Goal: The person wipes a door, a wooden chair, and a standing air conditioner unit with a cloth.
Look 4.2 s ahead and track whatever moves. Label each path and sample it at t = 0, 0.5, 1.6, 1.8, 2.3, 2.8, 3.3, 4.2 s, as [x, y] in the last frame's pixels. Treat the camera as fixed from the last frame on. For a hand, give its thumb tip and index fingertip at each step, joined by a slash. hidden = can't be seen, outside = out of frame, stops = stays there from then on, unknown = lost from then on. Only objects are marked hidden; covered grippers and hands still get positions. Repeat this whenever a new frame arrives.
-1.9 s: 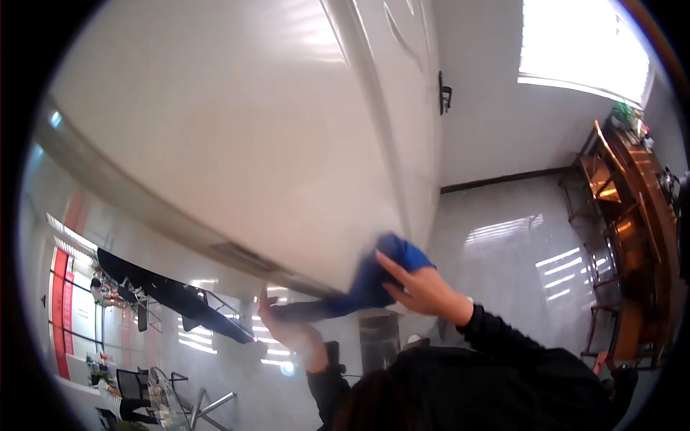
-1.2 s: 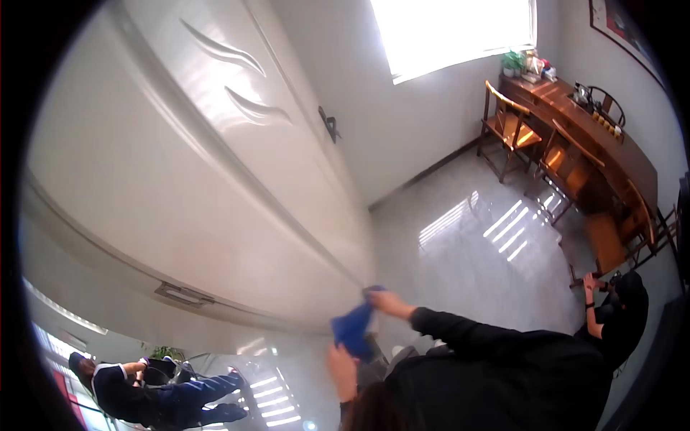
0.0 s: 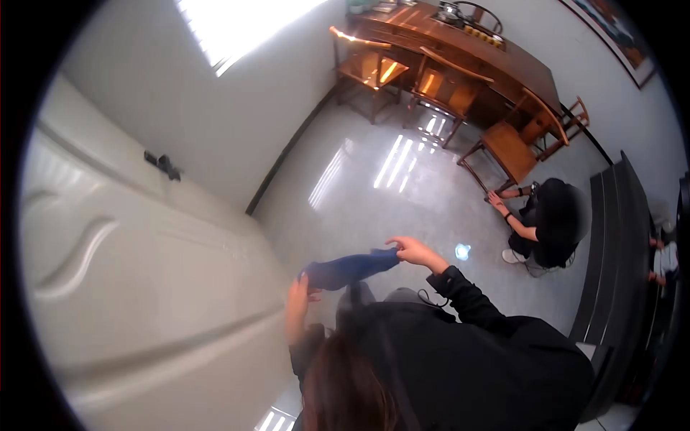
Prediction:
blue cleaning cloth: [349, 269] [376, 198] [396, 54] [392, 38] [379, 12] [372, 29] [365, 34] [337, 25]
left hand: [302, 270]/[310, 269] [325, 190]/[331, 202] [368, 38]/[368, 43] [366, 23]/[366, 27] [354, 16]/[355, 20] [341, 36]/[335, 41] [368, 32]/[366, 37] [341, 25]/[335, 29]
right hand: [400, 251]/[387, 241] [429, 204]/[420, 195] [434, 65]/[434, 64] [426, 49]/[426, 49] [407, 17]/[406, 16] [384, 21]/[386, 22] [371, 35]/[373, 33] [343, 24]/[345, 29]

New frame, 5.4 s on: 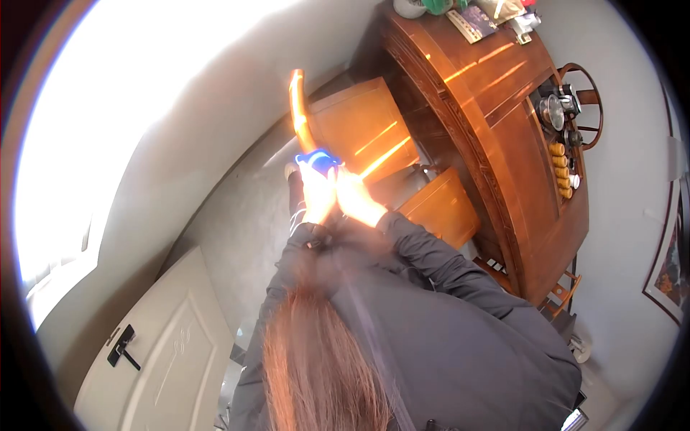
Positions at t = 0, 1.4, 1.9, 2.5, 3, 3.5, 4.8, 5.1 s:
blue cleaning cloth: [319, 162] [290, 84] [339, 189] [359, 214] [258, 340] [241, 388] [195, 430] outside
left hand: [333, 167]/[313, 152] [305, 105]/[310, 91] [369, 203]/[372, 189] [382, 236]/[388, 224] [255, 342]/[255, 332] [244, 396]/[247, 389] [194, 430]/[194, 427] outside
right hand: [336, 183]/[340, 165] [304, 126]/[306, 119] [370, 221]/[372, 206] [384, 236]/[385, 233] [268, 335]/[263, 334] [233, 382]/[230, 373] outside/[189, 429] outside

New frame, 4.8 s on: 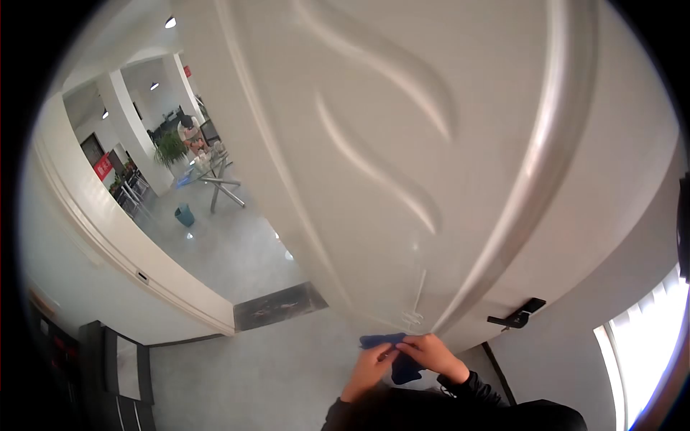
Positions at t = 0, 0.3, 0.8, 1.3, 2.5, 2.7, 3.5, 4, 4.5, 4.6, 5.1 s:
blue cleaning cloth: [397, 356] [332, 319] [290, 232] [256, 150] [282, 162] [290, 180] [365, 202] [409, 259] [275, 222] [262, 224] [241, 229]
left hand: [396, 350]/[392, 346] [322, 319]/[322, 314] [254, 258]/[259, 257] [239, 163]/[231, 149] [282, 183]/[278, 167] [290, 201]/[286, 188] [365, 226]/[364, 206] [402, 286]/[405, 262] [274, 240]/[258, 218] [260, 240]/[252, 223] [246, 245]/[239, 223]
right hand: [401, 343]/[405, 345] [338, 302]/[345, 304] [312, 190]/[307, 201] [271, 164]/[273, 148] [285, 162]/[285, 146] [288, 178]/[284, 163] [390, 203]/[393, 189] [445, 266]/[464, 261] [289, 225]/[287, 210] [272, 228]/[270, 214] [252, 230]/[241, 219]

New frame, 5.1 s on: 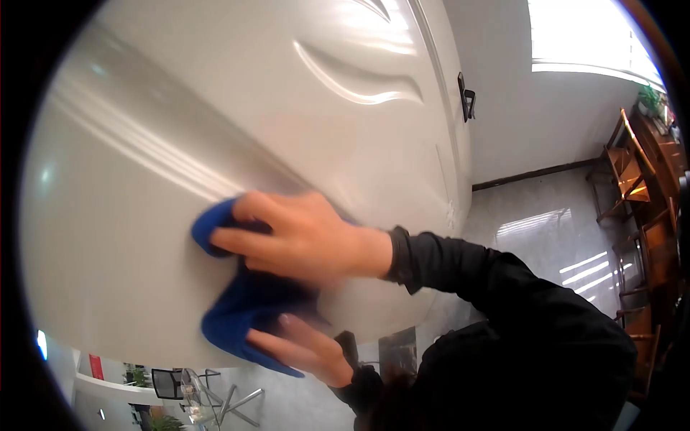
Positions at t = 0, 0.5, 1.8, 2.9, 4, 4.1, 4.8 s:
blue cleaning cloth: [248, 293] [349, 138] [440, 250] [428, 264] [402, 277] [404, 276] [376, 342]
left hand: [281, 311]/[239, 315] [378, 154]/[324, 168] [442, 248]/[441, 258] [438, 266]/[431, 274] [411, 280]/[392, 274] [414, 279]/[391, 277] [371, 353]/[352, 343]
right hand: [259, 255]/[226, 238] [371, 106]/[360, 77] [451, 232]/[441, 231] [438, 245]/[429, 237] [406, 279]/[394, 251] [409, 283]/[400, 255] [394, 342]/[381, 333]

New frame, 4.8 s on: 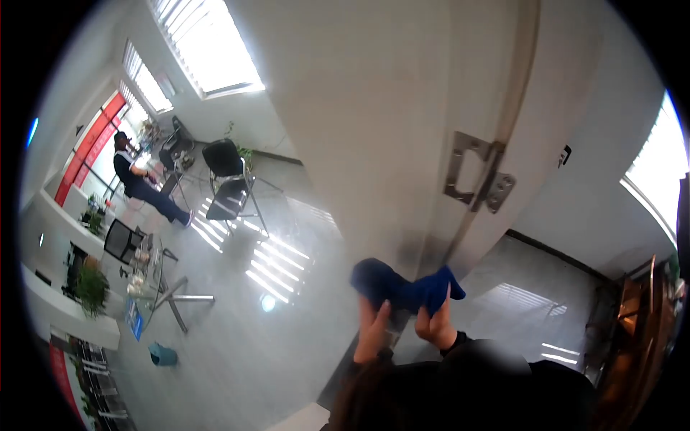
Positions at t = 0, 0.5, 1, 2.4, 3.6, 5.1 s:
blue cleaning cloth: [405, 290] [363, 205] [314, 171] [306, 154] [251, 137] [267, 89]
left hand: [390, 299]/[370, 275] [363, 220]/[348, 220] [306, 169]/[311, 153] [301, 165]/[309, 141] [243, 145]/[244, 140] [276, 79]/[279, 83]
right hand: [423, 302]/[426, 281] [378, 208]/[381, 190] [349, 198]/[359, 187] [301, 161]/[335, 158] [253, 135]/[260, 128] [267, 93]/[264, 96]

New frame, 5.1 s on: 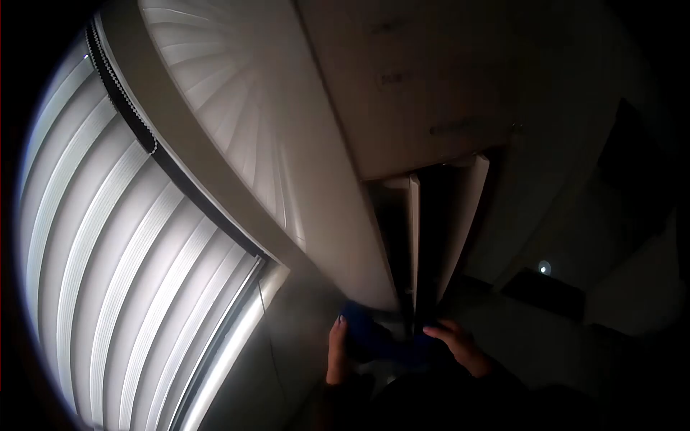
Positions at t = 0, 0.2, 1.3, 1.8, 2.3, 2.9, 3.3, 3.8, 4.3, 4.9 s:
blue cleaning cloth: [383, 340] [391, 330] [325, 258] [371, 310] [297, 231] [356, 289] [367, 305] [361, 279] [414, 328] [530, 236]
left hand: [345, 314]/[359, 308] [336, 314]/[352, 304] [306, 240]/[274, 214] [364, 306]/[362, 295] [325, 245]/[295, 211] [364, 309]/[346, 295] [366, 306]/[356, 290] [371, 293]/[357, 277] [413, 336]/[405, 321] [521, 279]/[531, 265]
right hand: [425, 324]/[427, 335] [449, 312]/[450, 328] [366, 325]/[356, 303] [377, 330]/[376, 321] [297, 274]/[288, 241] [358, 307]/[345, 291] [368, 321]/[359, 311] [371, 314]/[363, 300] [425, 349]/[423, 341] [547, 211]/[560, 175]

